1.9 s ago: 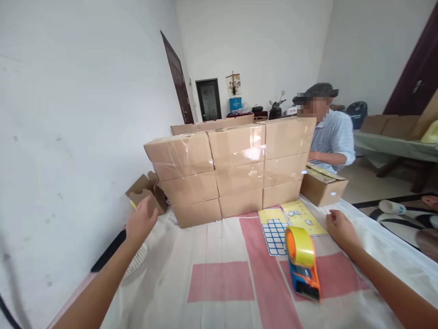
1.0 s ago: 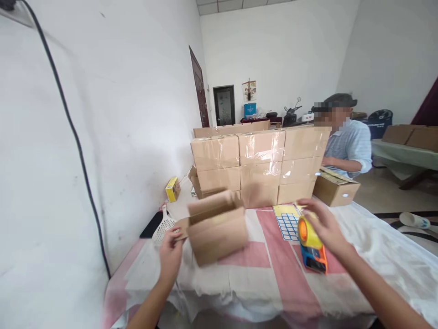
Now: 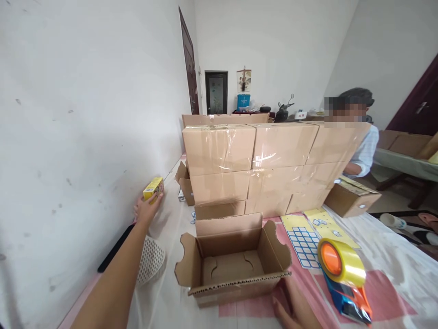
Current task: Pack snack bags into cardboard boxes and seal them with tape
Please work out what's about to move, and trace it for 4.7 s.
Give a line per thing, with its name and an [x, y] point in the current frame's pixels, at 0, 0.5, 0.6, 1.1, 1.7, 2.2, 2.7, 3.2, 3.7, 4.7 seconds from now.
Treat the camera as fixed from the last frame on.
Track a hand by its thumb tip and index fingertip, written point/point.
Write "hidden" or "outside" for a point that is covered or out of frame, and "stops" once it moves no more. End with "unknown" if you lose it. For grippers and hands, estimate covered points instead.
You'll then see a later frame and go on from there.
brown cardboard box: [234, 265] [231, 267] [232, 269] [244, 265] [244, 265] [260, 275] [259, 271] [265, 281] [274, 287] [266, 285]
yellow snack box: [153, 189] [135, 234] [209, 253] [293, 297] outside outside outside hidden hidden hidden
tape dispenser with yellow tape roll: [344, 277] [344, 277] [344, 277] [344, 277] [344, 277] [344, 277] [344, 277] [348, 276] [335, 271] [360, 326]
left hand: [162, 195]/[156, 195] [107, 247]/[27, 220] [166, 254]/[132, 206] [228, 268]/[227, 262] [224, 253]/[221, 230] [226, 281]/[216, 293] [232, 264]/[228, 227] [279, 286]/[267, 259] [286, 290]/[275, 255] outside
right hand: [276, 297]/[272, 267] [283, 305]/[277, 278] [285, 315]/[278, 287] [298, 315]/[293, 284] [304, 315]/[298, 274] [309, 277]/[301, 280] [298, 264]/[292, 231] [384, 282]/[380, 257] [362, 294]/[359, 287] outside

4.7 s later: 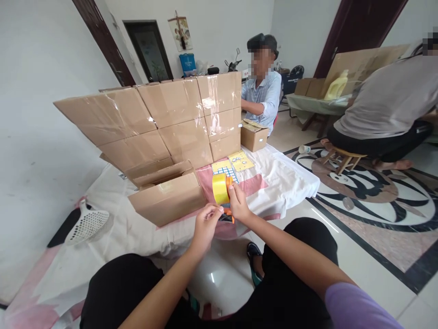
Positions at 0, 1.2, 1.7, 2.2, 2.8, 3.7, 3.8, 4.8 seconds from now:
tape dispenser with yellow tape roll: [222, 196] [223, 222] [231, 193] [235, 188] [242, 180] [235, 178] stops
strip of clear tape: hidden hidden hidden [225, 240] [190, 211] [204, 211] [219, 201] [168, 185]
left hand: [222, 208]/[223, 214] [218, 228]/[203, 189] [226, 224]/[228, 225] [233, 228]/[231, 239] [189, 204]/[193, 206] [201, 217]/[202, 207] [190, 212]/[191, 206] [165, 202]/[161, 189]
right hand: [231, 186]/[227, 195] [225, 200]/[216, 207] [232, 182]/[230, 181] [238, 173]/[233, 174] [242, 169]/[238, 171] [212, 207]/[209, 214] [227, 201]/[224, 206] [167, 182]/[167, 184]

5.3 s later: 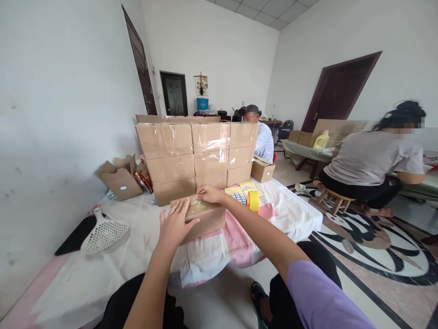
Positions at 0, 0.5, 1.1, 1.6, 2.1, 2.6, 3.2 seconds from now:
brown cardboard box: [197, 218] [200, 216] [198, 215] [199, 216] [200, 215] [204, 214] [281, 173]
strip of clear tape: [198, 203] [201, 199] [198, 199] [199, 204] [201, 200] [207, 203] [291, 163]
left hand: [195, 217]/[189, 202] [196, 217]/[192, 205] [198, 216]/[193, 205] [198, 217]/[192, 203] [196, 218]/[205, 208] [196, 220]/[206, 213] [218, 231]/[224, 227]
right hand: [195, 197]/[198, 198] [202, 195]/[202, 195] [196, 192]/[197, 194] [198, 199]/[200, 200] [199, 199]/[203, 187] [225, 228]/[225, 198] [290, 196]/[311, 177]

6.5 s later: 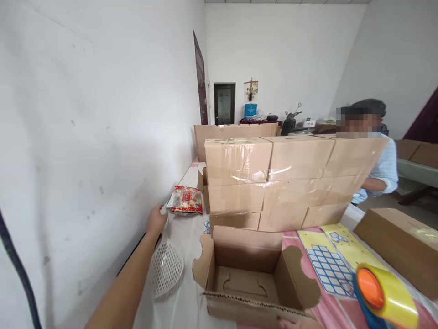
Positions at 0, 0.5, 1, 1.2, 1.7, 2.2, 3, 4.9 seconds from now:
tape dispenser with yellow tape roll: [383, 300] [383, 300] [383, 300] [383, 300] [383, 300] [383, 300] [383, 300] [387, 321]
brown cardboard box: [252, 281] [246, 282] [241, 283] [239, 285] [231, 298] [230, 322] [227, 287] [272, 313]
green and white carton: [166, 207] [175, 203] [186, 218] [260, 272] [240, 314] [244, 320] [259, 312] hidden
left hand: [172, 209]/[168, 206] [173, 207]/[172, 200] [181, 236]/[166, 206] [234, 277]/[243, 261] [219, 323]/[232, 295] outside/[229, 302] outside/[189, 294] outside/[273, 302]

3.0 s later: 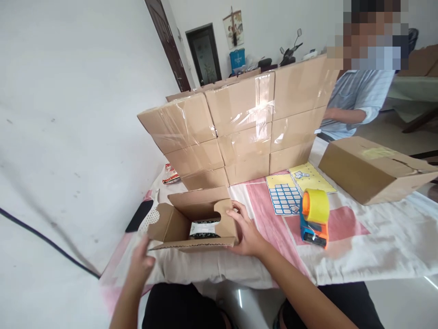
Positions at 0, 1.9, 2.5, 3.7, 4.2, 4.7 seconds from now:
tape dispenser with yellow tape roll: [315, 217] [315, 223] [321, 232] [328, 236] [326, 242] [325, 269]
brown cardboard box: [195, 222] [224, 238] [224, 237] [225, 238] [226, 252] [224, 252]
left hand: [156, 245]/[159, 228] [224, 235]/[219, 223] [222, 232]/[217, 220] [224, 235]/[218, 222] [242, 249]/[235, 228] [330, 294]/[320, 288]
right hand: [227, 245]/[226, 211] [323, 223]/[322, 215] [334, 229]/[327, 219] [347, 230]/[332, 226] [337, 235]/[330, 226] [355, 259]/[333, 257]

